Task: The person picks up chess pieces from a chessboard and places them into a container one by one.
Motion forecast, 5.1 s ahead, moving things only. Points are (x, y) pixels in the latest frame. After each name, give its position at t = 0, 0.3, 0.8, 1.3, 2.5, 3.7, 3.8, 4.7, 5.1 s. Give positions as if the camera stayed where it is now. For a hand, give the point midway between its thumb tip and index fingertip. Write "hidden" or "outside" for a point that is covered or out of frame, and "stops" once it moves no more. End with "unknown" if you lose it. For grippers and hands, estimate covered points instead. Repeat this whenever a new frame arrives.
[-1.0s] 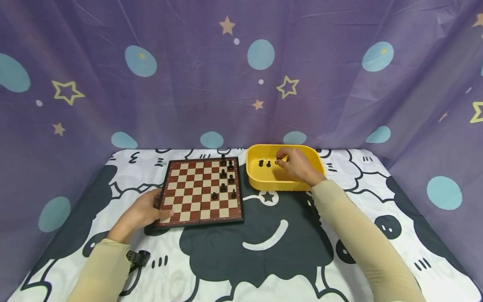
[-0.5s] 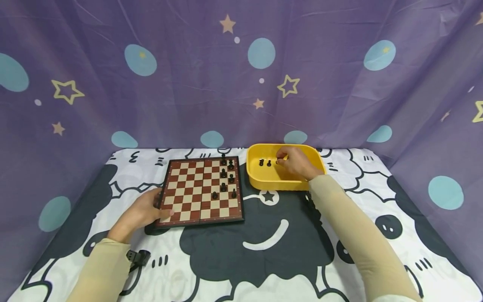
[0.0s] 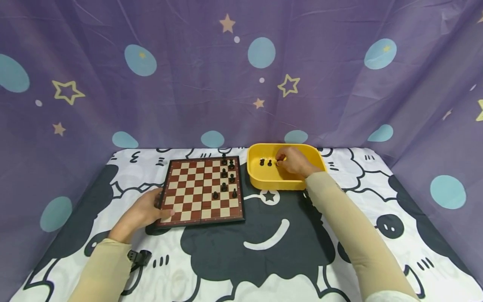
right hand: (271, 161) (271, 161) (271, 161) (271, 159) (264, 168) (236, 185) (234, 185) (227, 191) (227, 192)

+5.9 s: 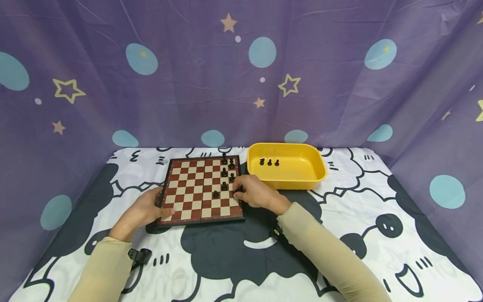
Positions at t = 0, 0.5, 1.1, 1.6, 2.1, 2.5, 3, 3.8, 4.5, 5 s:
black chess rook: (235, 192) (235, 192) (236, 192) (238, 191) (248, 190) (258, 184) (272, 173) (284, 162) stops
right hand: (228, 194) (228, 194) (228, 195) (230, 195) (241, 191) (251, 185) (264, 175) (277, 163) stops

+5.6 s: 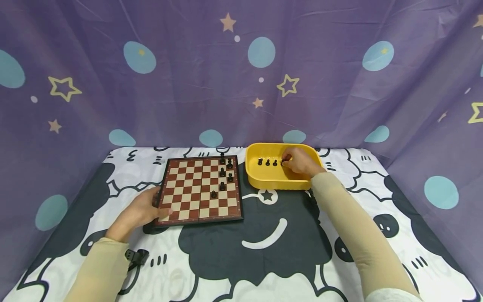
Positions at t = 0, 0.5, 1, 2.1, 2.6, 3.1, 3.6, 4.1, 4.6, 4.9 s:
right hand: (277, 162) (279, 160) (280, 160) (277, 168) (270, 175) (258, 180) (239, 185) (220, 187) (210, 189) (208, 190)

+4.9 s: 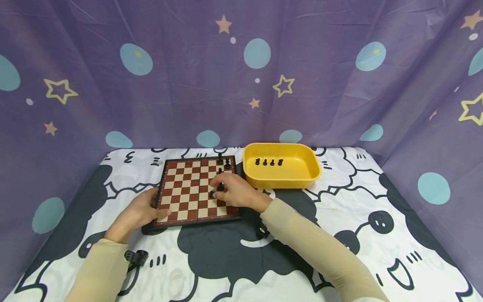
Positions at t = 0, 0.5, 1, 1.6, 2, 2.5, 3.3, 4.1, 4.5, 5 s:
black chess pawn: (212, 195) (212, 195) (211, 194) (211, 194) (215, 191) (228, 191) (256, 185) (283, 167) (288, 162) (289, 161)
right hand: (206, 190) (205, 193) (204, 195) (204, 194) (207, 190) (222, 192) (249, 187) (275, 168) (282, 163) (282, 161)

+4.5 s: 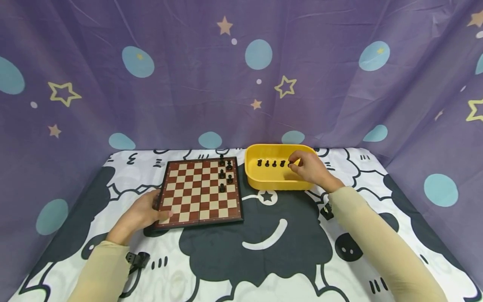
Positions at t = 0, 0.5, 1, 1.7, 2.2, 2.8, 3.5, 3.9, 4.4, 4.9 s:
right hand: (284, 164) (284, 162) (283, 163) (283, 165) (283, 163) (283, 161) (280, 162) (275, 169) (264, 175) (251, 180)

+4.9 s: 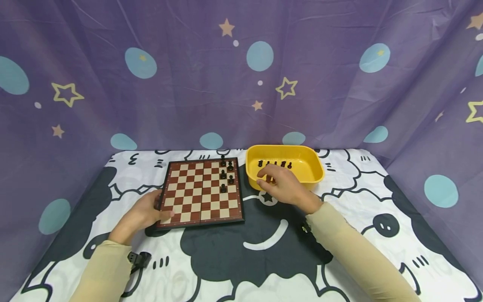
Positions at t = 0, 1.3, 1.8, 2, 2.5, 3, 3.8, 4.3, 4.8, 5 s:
black chess piece: (223, 188) (223, 188) (223, 187) (223, 187) (224, 186) (227, 184) (253, 172) (260, 166) stops
right hand: (252, 180) (218, 184) (215, 186) (215, 187) (215, 186) (218, 184) (246, 171) (253, 166) stops

